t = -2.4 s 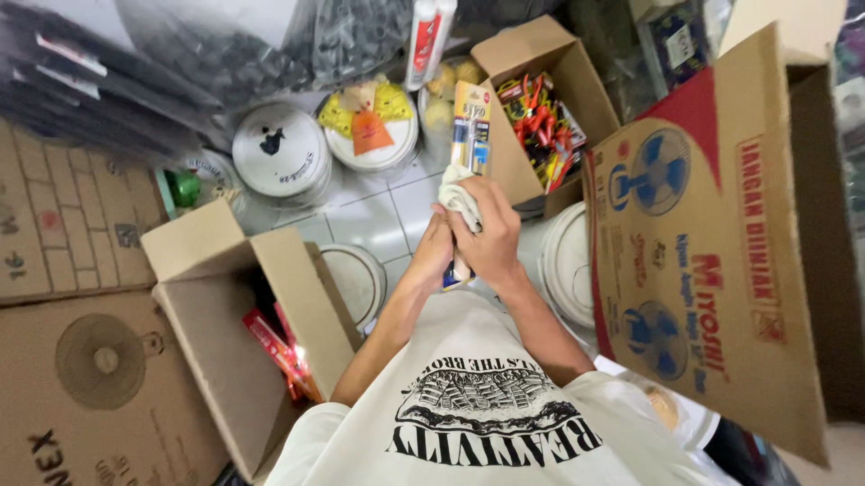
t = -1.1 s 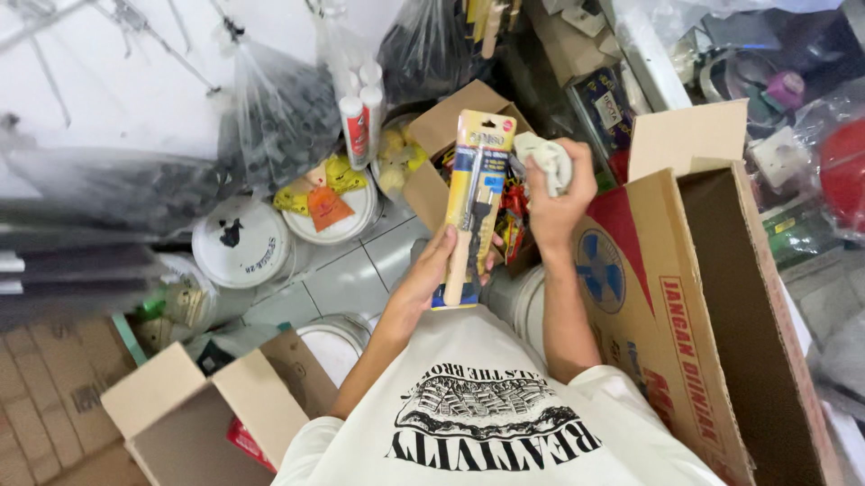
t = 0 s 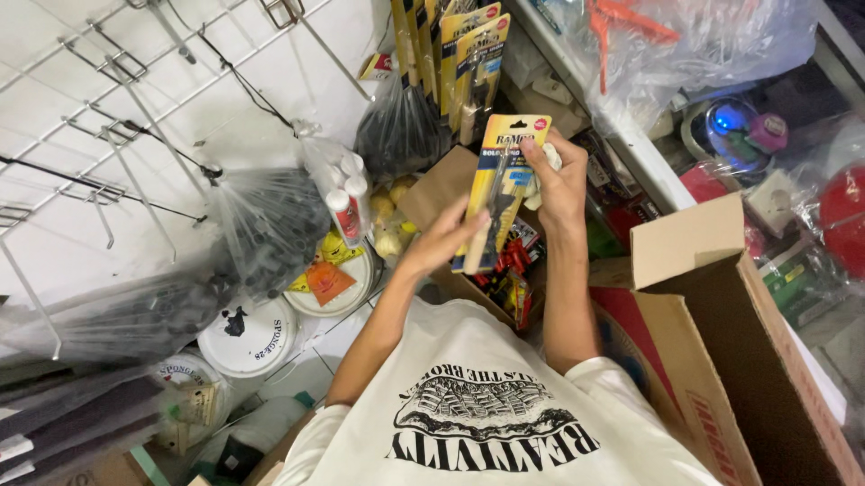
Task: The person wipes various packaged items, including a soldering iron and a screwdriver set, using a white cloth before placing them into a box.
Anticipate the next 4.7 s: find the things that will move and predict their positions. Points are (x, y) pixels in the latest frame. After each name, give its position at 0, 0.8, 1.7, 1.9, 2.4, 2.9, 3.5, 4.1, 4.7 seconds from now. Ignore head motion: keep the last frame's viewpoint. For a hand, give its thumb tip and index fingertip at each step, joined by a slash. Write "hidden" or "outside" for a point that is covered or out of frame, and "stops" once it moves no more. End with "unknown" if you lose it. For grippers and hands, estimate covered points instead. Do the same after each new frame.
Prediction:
white cloth: (543, 169) (541, 101) (557, 138) (532, 186) (438, 310) (321, 379) outside outside outside
soldering iron in yellow package: (499, 193) (499, 142) (508, 130) (508, 130) (508, 130) (508, 130) hidden hidden hidden
blue gas lighter in red package: outside outside outside outside outside outside outside outside (183, 470)
left hand: (485, 215)/(494, 196) (480, 91)/(478, 93) (490, 123)/(480, 116) (478, 168)/(475, 160) (386, 321)/(391, 318) (265, 427)/(280, 432) outside outside (143, 482)/(145, 475)
right hand: (523, 142)/(517, 136) (510, 88)/(515, 87) (540, 129)/(558, 115) (522, 184)/(534, 163) (438, 302)/(435, 289) (315, 378)/(310, 369) outside outside outside

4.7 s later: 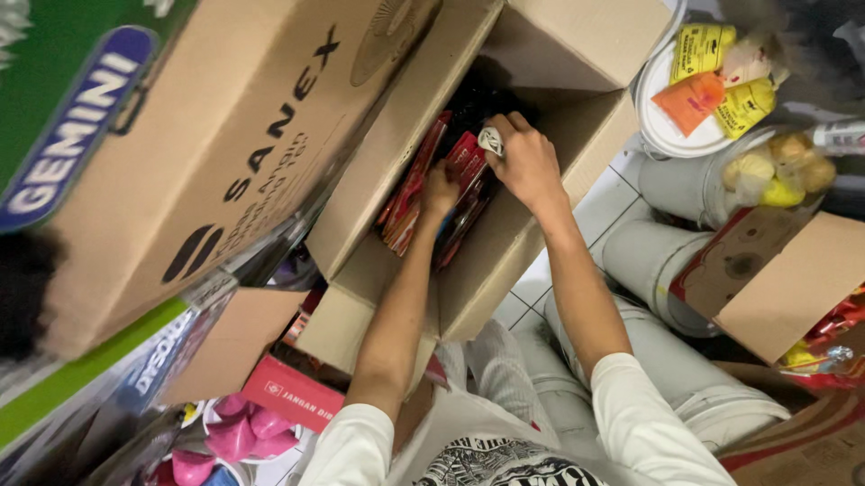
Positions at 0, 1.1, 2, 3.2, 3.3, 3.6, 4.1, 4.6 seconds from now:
white cloth: (491, 140) (520, 182) outside outside outside outside outside outside
blue gas lighter in red package: (453, 182) (455, 190) (637, 419) (639, 441) (630, 438) (637, 446) (633, 456) (633, 428)
left hand: (454, 171)/(456, 164) (454, 165)/(450, 142) (717, 473)/(727, 438) outside/(732, 462) outside/(722, 450) outside outside (695, 477)/(709, 469)
right hand: (488, 153)/(490, 128) (537, 165)/(536, 155) outside outside outside outside outside outside

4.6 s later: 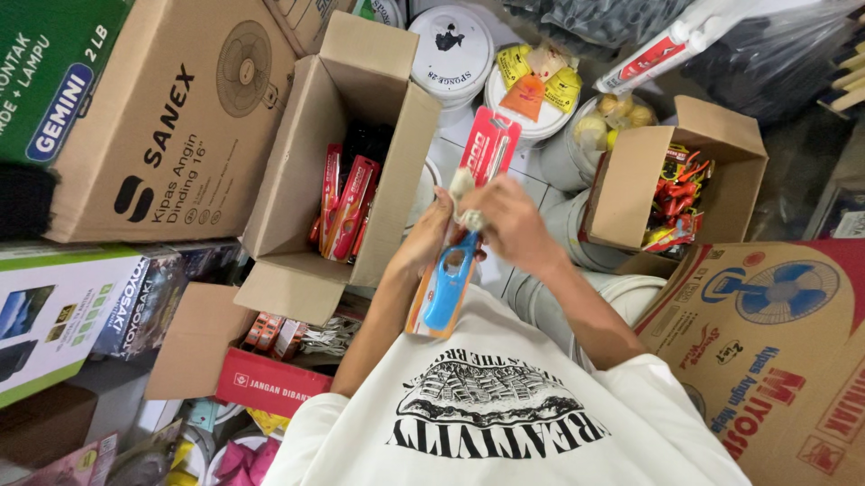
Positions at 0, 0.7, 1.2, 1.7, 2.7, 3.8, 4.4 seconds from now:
white cloth: (466, 205) (485, 197) (470, 223) (462, 238) (485, 210) (490, 206) (488, 224)
blue gas lighter in red package: (462, 225) (473, 212) (468, 197) (404, 138) (371, 163) (426, 156) (441, 142)
left hand: (439, 186)/(480, 203) (446, 178)/(494, 199) (442, 168)/(486, 183) (380, 132)/(425, 127) (350, 139)/(354, 111) (434, 164)/(445, 131) (436, 179)/(473, 175)
right hand: (476, 221)/(464, 207) (495, 197)/(481, 188) (467, 237)/(465, 225) (457, 258)/(451, 243) (495, 224)/(493, 220) (495, 214)/(497, 186) (474, 222)/(482, 210)

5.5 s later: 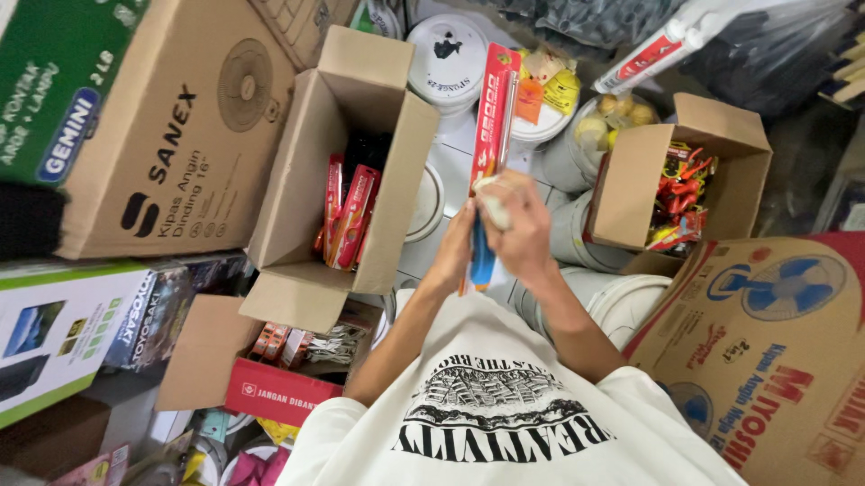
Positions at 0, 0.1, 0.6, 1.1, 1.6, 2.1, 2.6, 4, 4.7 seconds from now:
white cloth: (492, 205) (501, 204) (651, 110) (668, 141) (682, 162) (657, 171) (628, 179) (670, 159) (793, 113)
blue gas lighter in red package: (488, 173) (500, 179) (551, 190) (574, 146) (658, 140) (637, 73) (655, 66) (670, 139) (661, 169)
left hand: (468, 203)/(493, 206) (478, 205)/(504, 213) (520, 216)/(548, 221) (576, 185)/(560, 142) (624, 191)/(617, 139) (619, 112)/(631, 100) (613, 105)/(645, 101) (620, 148)/(637, 157) (632, 178)/(647, 173)
right hand: (489, 198)/(496, 186) (489, 202)/(494, 190) (635, 96)/(654, 87) (673, 127)/(686, 116) (664, 145)/(671, 124) (651, 176)/(676, 159) (615, 180)/(638, 163) (670, 154)/(694, 138) (783, 100)/(815, 88)

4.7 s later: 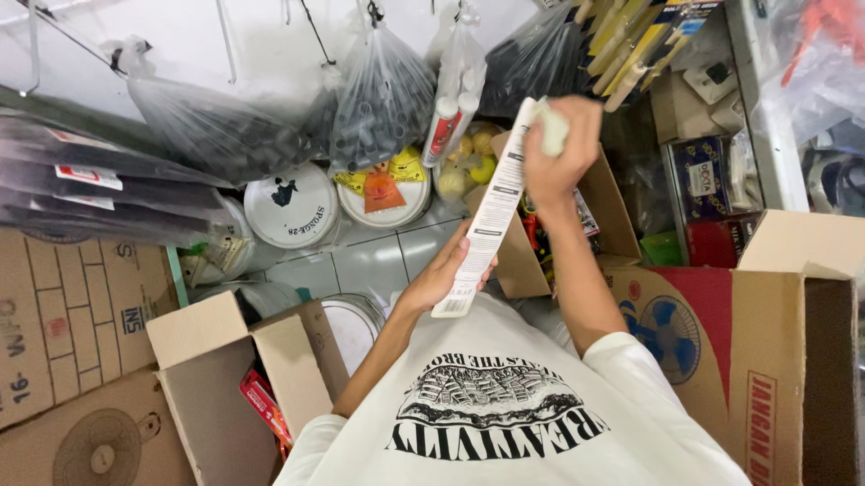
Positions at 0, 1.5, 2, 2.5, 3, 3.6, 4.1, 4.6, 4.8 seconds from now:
white cloth: (551, 130) (618, 105) (698, 17) outside outside outside outside outside outside
blue gas lighter in red package: (491, 212) (589, 95) (687, 12) outside outside outside outside outside outside
left hand: (467, 237)/(486, 216) (567, 114)/(551, 73) outside outside outside outside outside outside outside
right hand: (539, 122)/(552, 106) (611, 73)/(609, 75) outside outside outside outside outside outside outside

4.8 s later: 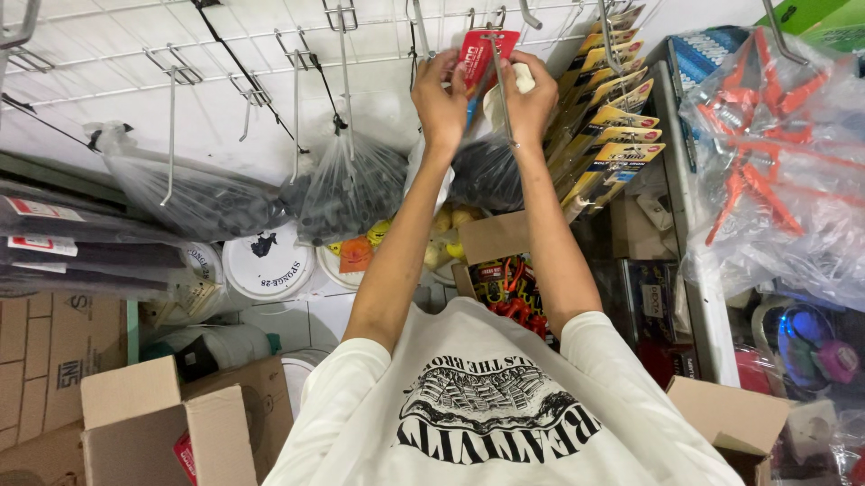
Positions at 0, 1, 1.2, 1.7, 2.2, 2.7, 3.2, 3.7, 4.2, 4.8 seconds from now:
white cloth: (516, 84) (373, 268) (297, 313) (120, 447) outside outside (95, 311) (42, 336) outside (62, 445)
blue gas lighter in red package: (476, 81) (546, 101) stops
red gas lighter in red package: hidden hidden hidden (193, 342) (193, 342) (193, 342) (226, 359) (217, 356) (153, 354) (208, 400)
left hand: (460, 66)/(457, 53) (331, 277)/(334, 269) (257, 334)/(263, 324) outside/(63, 480) outside outside (101, 356)/(100, 349) (87, 356)/(87, 347) outside outside
right hand: (507, 63)/(511, 58) (354, 262)/(355, 257) (282, 316)/(283, 295) (110, 442)/(101, 431) outside outside (77, 338)/(60, 326) (46, 341)/(36, 328) outside (36, 447)/(39, 433)

